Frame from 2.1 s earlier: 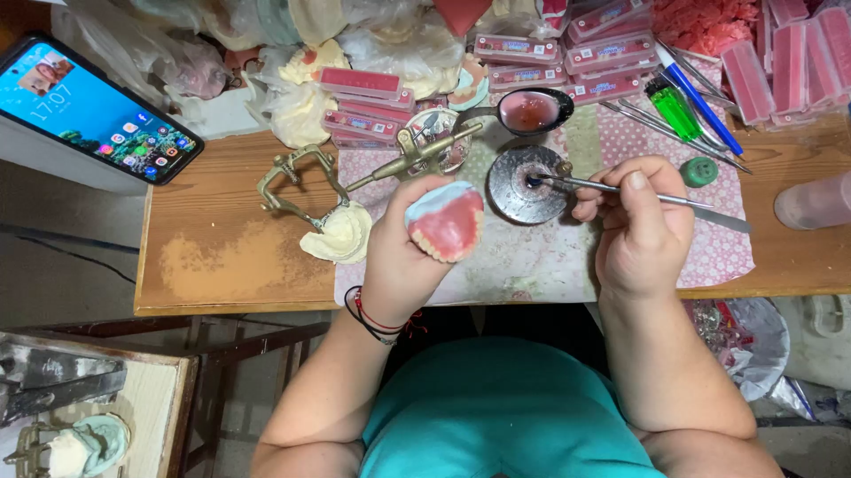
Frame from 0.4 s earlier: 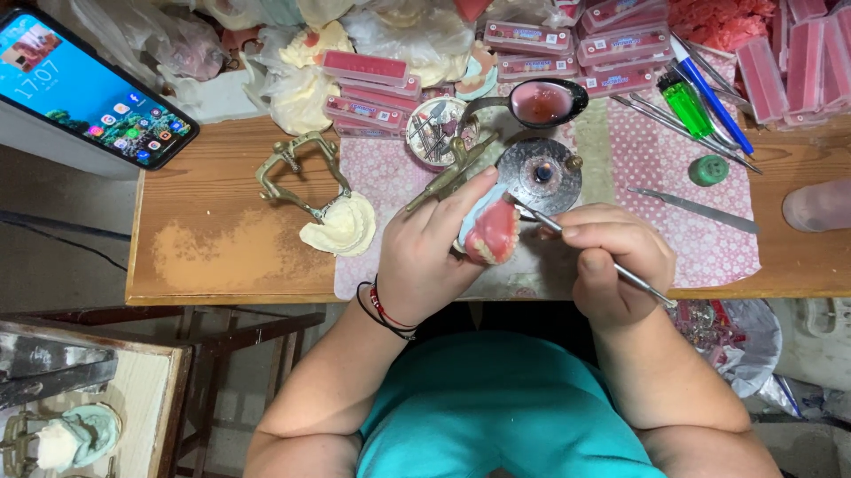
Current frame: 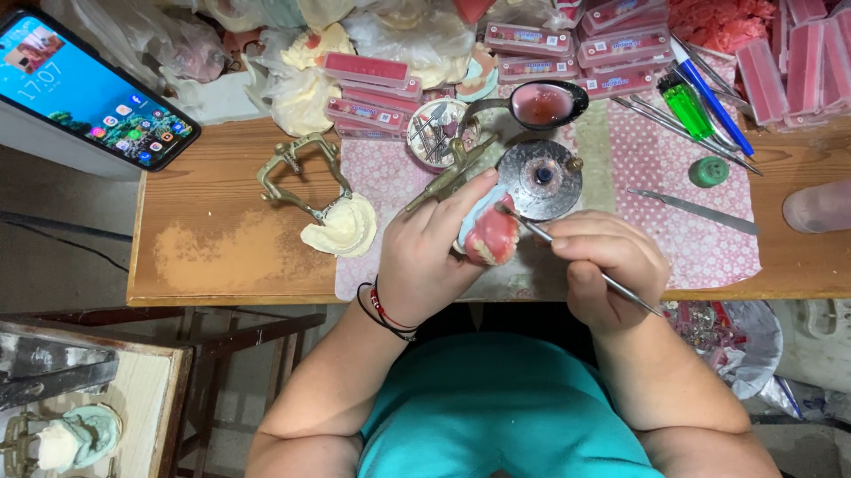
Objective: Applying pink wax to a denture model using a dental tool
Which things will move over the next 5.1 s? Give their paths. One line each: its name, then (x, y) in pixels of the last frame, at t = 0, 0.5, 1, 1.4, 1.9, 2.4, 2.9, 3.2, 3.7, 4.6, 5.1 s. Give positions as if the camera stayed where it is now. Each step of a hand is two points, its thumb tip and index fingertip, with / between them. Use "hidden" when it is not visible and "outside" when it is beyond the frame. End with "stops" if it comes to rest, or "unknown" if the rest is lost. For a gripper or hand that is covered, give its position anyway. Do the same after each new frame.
metal dental wax spatula: (582, 262) (574, 263) (590, 259) (596, 250) (596, 256) (597, 256) (592, 262) (589, 267) (598, 261) (607, 263) (632, 194)
right hand: (582, 266)/(560, 249) (572, 275)/(552, 253) (587, 265)/(567, 244) (608, 261)/(576, 235) (606, 274)/(575, 245) (606, 277)/(577, 249) (593, 280)/(569, 252) (584, 285)/(563, 256) (604, 281)/(576, 249) (617, 284)/(578, 247) (640, 177)/(619, 181)

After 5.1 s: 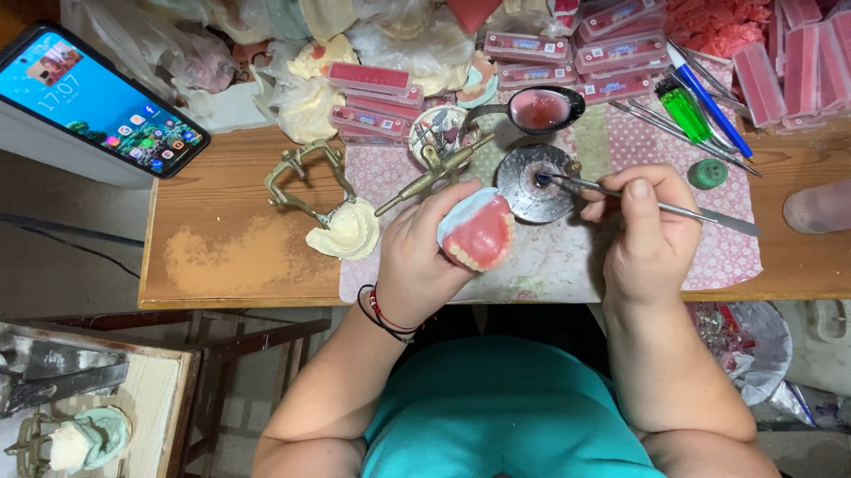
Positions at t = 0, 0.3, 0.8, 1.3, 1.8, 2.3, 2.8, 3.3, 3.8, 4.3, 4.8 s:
pink wax denture model on brass articulator arm: (476, 230) (478, 230) (482, 230) (479, 232) (475, 216) (477, 211) (481, 215) (484, 220) (491, 220) stops
metal dental wax spatula: (628, 197) (631, 199) (631, 201) (633, 201) (656, 176) (650, 144) (633, 182) (631, 184) (581, 256) (575, 275) (568, 287)
left hand: (493, 242)/(473, 187) (498, 246)/(477, 190) (499, 245)/(483, 188) (494, 242)/(475, 194) (477, 243)/(458, 180) (473, 237)/(468, 174) (482, 239)/(466, 179) (485, 235)/(468, 183) (502, 239)/(484, 181) (506, 245)/(483, 178) (482, 233)/(485, 177)
right hand: (634, 180)/(616, 184) (640, 182)/(621, 188) (639, 185)/(622, 190) (639, 185)/(622, 189) (659, 167)/(647, 167) (660, 126)/(640, 132) (656, 169)/(639, 175) (660, 171)/(644, 177) (592, 256)/(571, 245) (580, 274)/(559, 264) (566, 288)/(548, 277)

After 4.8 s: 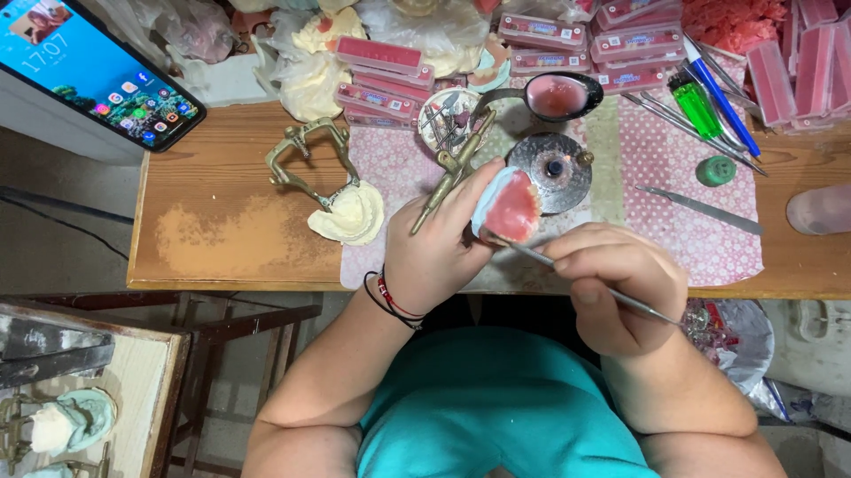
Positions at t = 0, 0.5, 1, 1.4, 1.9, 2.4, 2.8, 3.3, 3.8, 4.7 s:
metal dental wax spatula: (585, 279) (590, 278) (586, 283) (587, 265) (595, 259) (646, 188) (646, 188) (648, 189) (649, 189) (679, 148)
left hand: (492, 222)/(500, 164) (518, 225)/(499, 163) (514, 224)/(500, 165) (521, 225)/(508, 168) (517, 224)/(507, 167) (497, 217)/(500, 165) (497, 227)/(493, 170) (493, 231)/(493, 168) (495, 225)/(494, 165) (501, 227)/(496, 165)
right hand: (585, 280)/(563, 268) (597, 283)/(572, 269) (588, 301)/(557, 272) (597, 283)/(562, 256) (597, 268)/(567, 247) (665, 173)/(639, 178) (660, 170)/(641, 178) (663, 172)/(643, 178) (664, 173)/(643, 179) (691, 133)/(674, 137)

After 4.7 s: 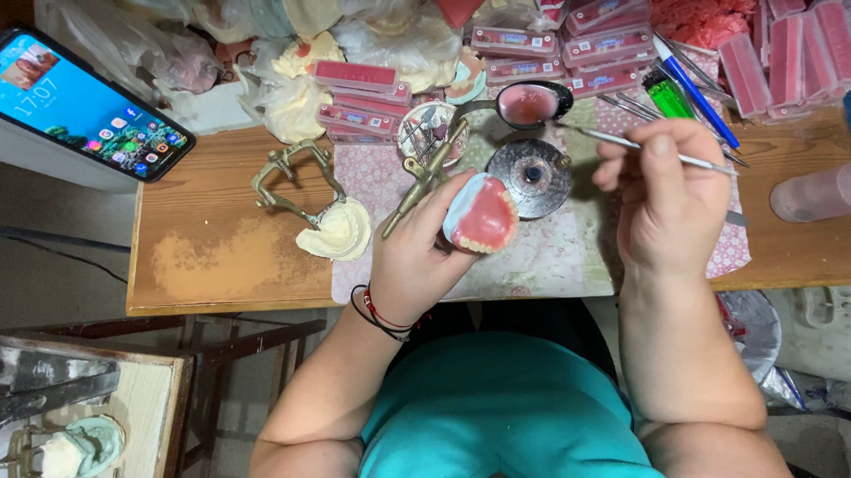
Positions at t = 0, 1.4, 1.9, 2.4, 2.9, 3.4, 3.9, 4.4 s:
metal dental wax spatula: (645, 149) (619, 174) (582, 237) (566, 242) (568, 240) (572, 246) (568, 256) (567, 257)
left hand: (481, 235)/(470, 176) (486, 234)/(477, 184) (500, 241)/(478, 185) (499, 237)/(484, 187) (496, 236)/(488, 185) stops
right hand: (654, 134)/(641, 138) (638, 159)/(622, 166) (602, 235)/(580, 228) (579, 242)/(557, 234) (581, 240)/(561, 234) (583, 250)/(561, 238) (569, 257)/(550, 247) (570, 258)/(551, 245)

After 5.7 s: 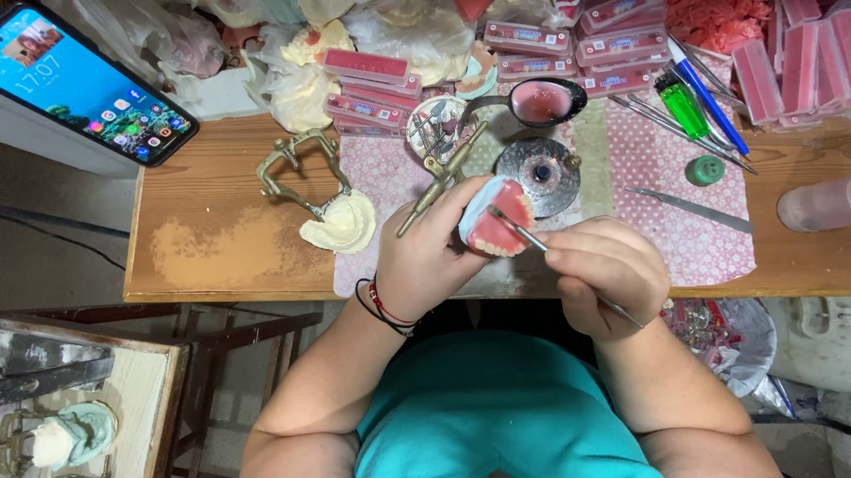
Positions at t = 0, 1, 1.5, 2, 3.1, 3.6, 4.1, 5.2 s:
metal dental wax spatula: (566, 268) (553, 280) (566, 262) (572, 254) (640, 160) (650, 196) (642, 195) (640, 193)
left hand: (506, 234)/(494, 181) (508, 233)/(489, 182) (505, 233)/(488, 183) (507, 234)/(488, 183) (499, 237)/(478, 174) (497, 236)/(478, 171) (516, 269)/(479, 186) (512, 259)/(464, 200)
right hand: (568, 280)/(549, 257) (549, 303)/(528, 273) (553, 276)/(537, 252) (563, 272)/(548, 246) (640, 156)/(635, 148) (658, 192)/(644, 182) (665, 183)/(646, 183) (657, 176)/(631, 180)

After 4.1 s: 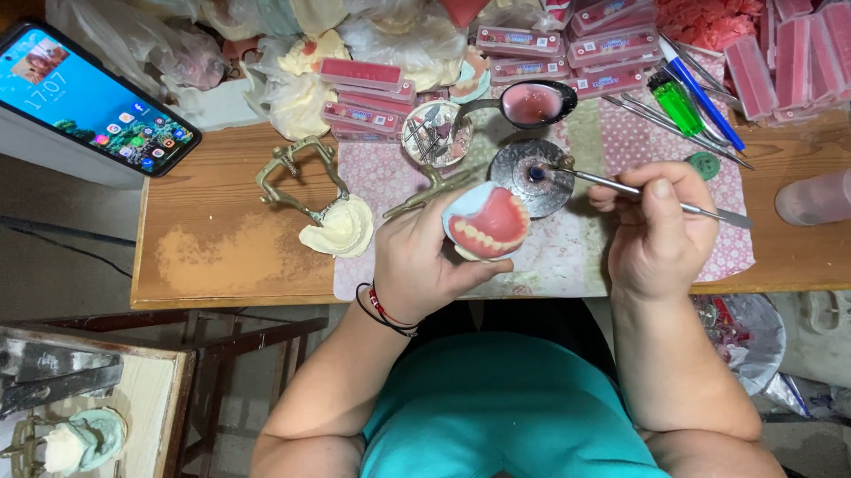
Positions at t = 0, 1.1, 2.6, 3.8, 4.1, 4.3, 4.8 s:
metal dental wax spatula: (633, 193) (631, 191) (628, 190) (606, 255) (608, 266) (609, 264) (608, 279)
left hand: (509, 268)/(471, 188) (506, 259)/(457, 203) (509, 251)/(468, 224) (507, 253)/(485, 211) stops
right hand: (654, 181)/(636, 181) (646, 174)/(622, 178) (632, 177)/(614, 177) (616, 263)/(586, 251) (610, 273)/(583, 262) (611, 270)/(584, 256) (603, 289)/(579, 268)

